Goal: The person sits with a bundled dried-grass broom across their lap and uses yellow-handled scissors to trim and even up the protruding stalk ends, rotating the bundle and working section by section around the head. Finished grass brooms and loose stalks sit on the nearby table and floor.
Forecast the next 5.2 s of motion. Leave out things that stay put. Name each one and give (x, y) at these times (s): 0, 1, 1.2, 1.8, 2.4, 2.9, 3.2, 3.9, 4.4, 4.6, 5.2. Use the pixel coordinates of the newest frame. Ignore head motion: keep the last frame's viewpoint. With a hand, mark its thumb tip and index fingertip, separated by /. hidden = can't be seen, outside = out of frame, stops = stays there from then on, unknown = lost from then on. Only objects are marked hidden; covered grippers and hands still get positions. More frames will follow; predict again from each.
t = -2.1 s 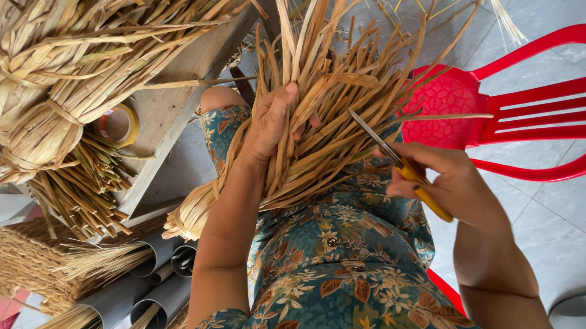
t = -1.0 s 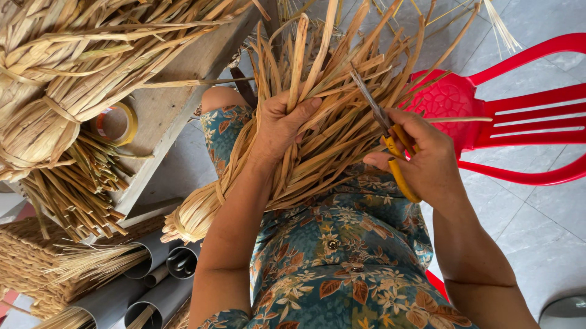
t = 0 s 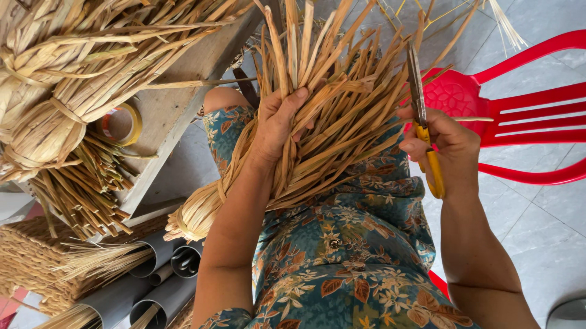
yellow-handled scissors: (422, 126) (390, 137) (406, 129) (435, 127) (390, 147) (407, 153) (390, 156) (394, 144) (385, 139) (370, 142) (363, 143)
tied bundle of dried grass stalks: (295, 137) (303, 140) (310, 139) (309, 138) (298, 143) (302, 143) (294, 143) (283, 147) stops
left hand: (302, 90)/(316, 89) (326, 98)/(332, 62) (353, 83)/(359, 32) (313, 65)/(321, 33) (357, 108)/(361, 78) (341, 124)/(334, 100) (303, 115)/(310, 88) (287, 105)/(295, 75) (296, 103)/(303, 75) (312, 113)/(312, 88) (303, 101)/(310, 91)
right hand: (399, 142)/(406, 115) (375, 157)/(376, 127) (390, 147)/(393, 116) (409, 139)/(417, 109) (379, 163)/(394, 146) (393, 169)/(407, 149) (382, 174)/(392, 156) (379, 167)/(378, 132) (366, 162)/(368, 125) (355, 165)/(360, 125) (353, 163)/(347, 141)

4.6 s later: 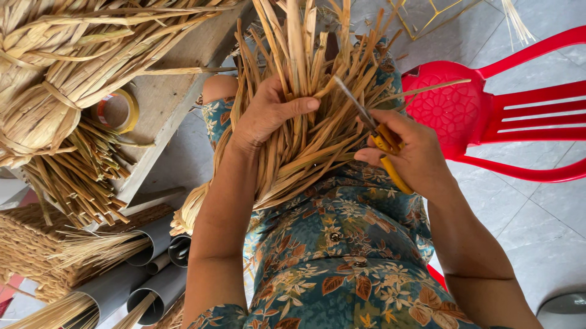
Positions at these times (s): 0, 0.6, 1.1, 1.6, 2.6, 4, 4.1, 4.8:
yellow-handled scissors: (375, 133) (367, 135) (365, 136) (360, 136) (398, 115) (388, 120) (388, 122) (398, 127)
tied bundle of dried grass stalks: (286, 137) (286, 139) (286, 141) (286, 139) (289, 134) (283, 138) (281, 139) (272, 152)
left hand: (316, 103)/(316, 76) (307, 90)/(314, 80) (312, 98)/(314, 82) (318, 97)/(317, 84) (322, 100)/(320, 84) (300, 77)/(303, 66) (298, 78)/(300, 67) (276, 88)/(277, 75)
right hand: (358, 157)/(365, 116) (356, 155)/(350, 133) (358, 151)/(348, 134) (343, 157)/(347, 129) (383, 125)/(383, 107) (367, 140)/(376, 106) (365, 142)/(375, 106) (375, 147)/(382, 109)

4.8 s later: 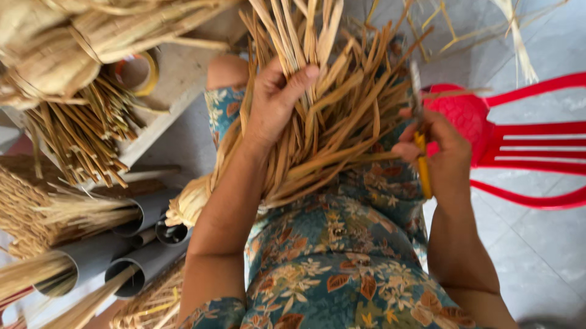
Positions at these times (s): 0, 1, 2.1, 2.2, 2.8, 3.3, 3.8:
yellow-handled scissors: (419, 131) (386, 153) (395, 148) (390, 147) (388, 195) (355, 162) (422, 149)
tied bundle of dried grass stalks: (295, 135) (294, 135) (296, 135) (297, 133) (292, 132) (287, 107) (288, 105)
left hand: (312, 72)/(314, 61) (275, 61)/(282, 52) (272, 57)/(275, 45) (271, 56)/(270, 41) (244, 47)/(234, 23) (336, 158)/(315, 90) (285, 116)/(293, 87)
right hand: (393, 148)/(407, 111) (371, 176)/(376, 138) (379, 164)/(390, 130) (375, 163)/(387, 135) (379, 212)/(375, 204) (345, 173)/(339, 159) (412, 164)/(406, 139)

